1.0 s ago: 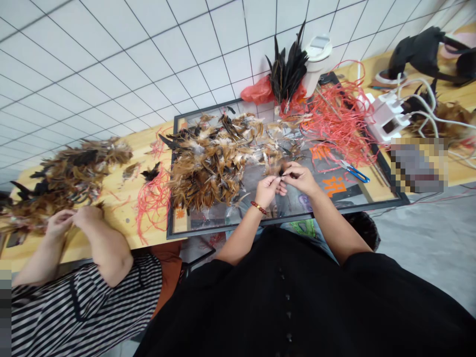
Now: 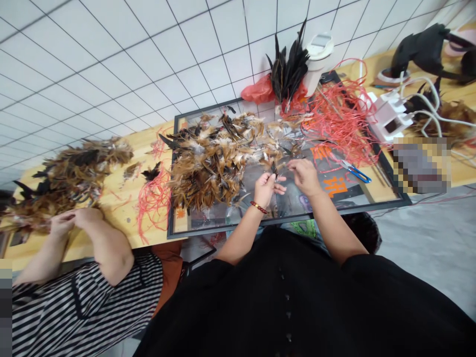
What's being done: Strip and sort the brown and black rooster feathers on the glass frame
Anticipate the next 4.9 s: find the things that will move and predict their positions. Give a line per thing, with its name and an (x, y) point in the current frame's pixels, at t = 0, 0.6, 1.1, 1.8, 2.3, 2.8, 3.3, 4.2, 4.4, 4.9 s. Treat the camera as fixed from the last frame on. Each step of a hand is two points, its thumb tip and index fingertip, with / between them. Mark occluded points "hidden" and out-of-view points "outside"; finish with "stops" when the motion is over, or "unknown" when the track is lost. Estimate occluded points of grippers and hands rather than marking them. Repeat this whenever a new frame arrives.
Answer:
right hand: (292, 169)/(287, 170) (291, 174)/(280, 174) (289, 174)/(279, 175) (292, 163)/(291, 166) (278, 178)/(280, 178) (279, 178)/(281, 178) (285, 173)/(284, 173) (273, 164)/(275, 167) (273, 164)/(275, 167) (279, 158)/(281, 161)

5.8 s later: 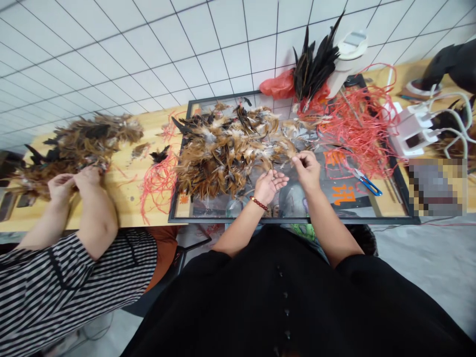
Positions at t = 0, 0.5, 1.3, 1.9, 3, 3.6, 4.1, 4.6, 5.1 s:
small bunch of brown feathers: (269, 164) (274, 164) (258, 167) (276, 160) (285, 162) (306, 189) (264, 150) (263, 149) (279, 152)
left hand: (274, 167)/(277, 173) (280, 170)/(280, 174) (267, 167)/(270, 174) (280, 167)/(282, 178) (284, 170)/(286, 182) (303, 202)/(307, 210) (270, 157)/(273, 165) (267, 155)/(270, 159) (282, 159)/(281, 166)
right hand: (292, 158)/(294, 161) (277, 168)/(279, 170) (282, 166)/(277, 166) (280, 174)/(277, 175) (284, 176)/(285, 176) (253, 191)/(250, 190) (283, 164)/(282, 166) (296, 161)/(289, 155) (285, 167)/(281, 166)

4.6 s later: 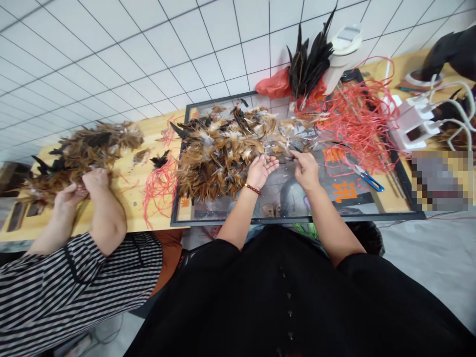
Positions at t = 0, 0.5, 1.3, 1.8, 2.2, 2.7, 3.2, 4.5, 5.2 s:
small bunch of brown feathers: (260, 150) (276, 151) (260, 151) (271, 152) (278, 152) (260, 153) (265, 152) (284, 160) (261, 158)
left hand: (265, 155)/(268, 159) (280, 158)/(280, 165) (264, 157)/(266, 162) (270, 158)/(273, 163) (278, 161)/(276, 167) (266, 156)/(267, 164) (269, 157)/(269, 164) (284, 171)/(288, 178) (271, 165)/(271, 167)
right hand: (295, 160)/(287, 154) (284, 166)/(279, 166) (286, 163)/(289, 158) (290, 164)/(281, 162) (287, 165)/(281, 162) (292, 162)/(290, 152) (284, 166)/(282, 168) (282, 166)/(282, 170) (308, 149)/(305, 149)

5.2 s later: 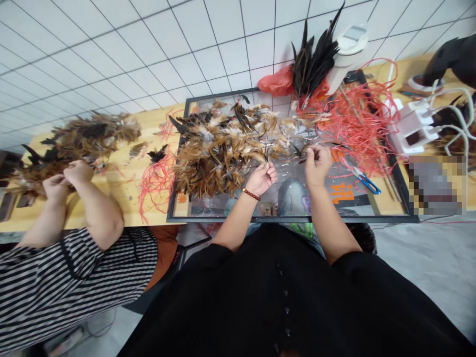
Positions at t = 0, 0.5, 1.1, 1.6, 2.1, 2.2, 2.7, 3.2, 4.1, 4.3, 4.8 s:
small bunch of brown feathers: (261, 157) (258, 158) (269, 161) (270, 160) (272, 158) (274, 158) (268, 157) (265, 159) (274, 161) (271, 161) (268, 159)
left hand: (270, 164)/(270, 166) (267, 164)/(267, 166) (279, 169)/(277, 175) (279, 168)/(278, 173) (280, 169)/(279, 173) (281, 170)/(279, 175) (279, 168)/(277, 173) (276, 166)/(274, 171) (282, 171)/(281, 175) (281, 171)/(278, 176) (277, 166)/(276, 172)
right hand: (308, 150)/(305, 150) (297, 148)/(296, 150) (294, 157)/(296, 162) (278, 166)/(280, 169) (276, 166)/(279, 168) (280, 163)/(282, 165) (297, 148)/(298, 149) (297, 147)/(297, 147) (283, 168)/(278, 168) (302, 158)/(296, 155) (313, 157)/(307, 153)

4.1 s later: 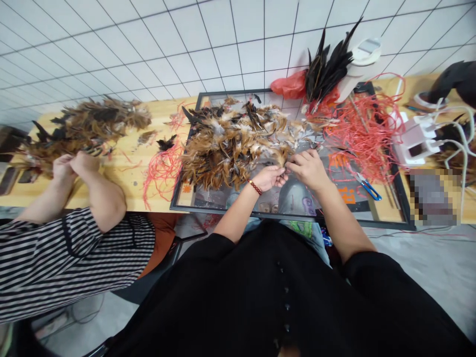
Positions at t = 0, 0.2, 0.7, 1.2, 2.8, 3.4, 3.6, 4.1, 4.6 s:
right hand: (290, 167)/(284, 166) (309, 159)/(302, 155) (319, 159)/(313, 155) (321, 165)/(320, 163) (288, 164)/(289, 167) (279, 180)/(285, 155) (281, 173)/(287, 149) (285, 166)/(288, 165) (285, 170)/(290, 170)

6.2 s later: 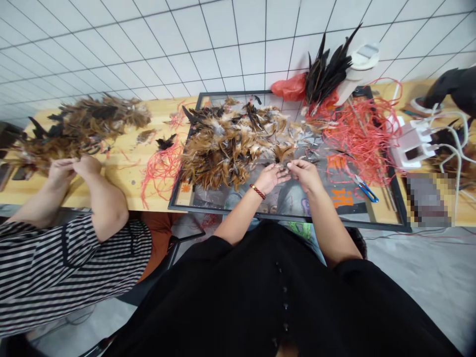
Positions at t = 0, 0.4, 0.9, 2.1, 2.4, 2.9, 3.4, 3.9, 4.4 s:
left hand: (283, 167)/(280, 168) (283, 167)/(282, 170) (285, 167)/(283, 173) (283, 165)/(281, 171) (287, 167)/(285, 173) (287, 170)/(284, 175) stops
right hand: (286, 164)/(291, 168) (285, 167)/(287, 170) (284, 166)/(288, 171) (299, 159)/(297, 161) (284, 168)/(286, 169) (285, 168)/(291, 167) (288, 165)/(293, 166) (285, 169)/(291, 175) unknown

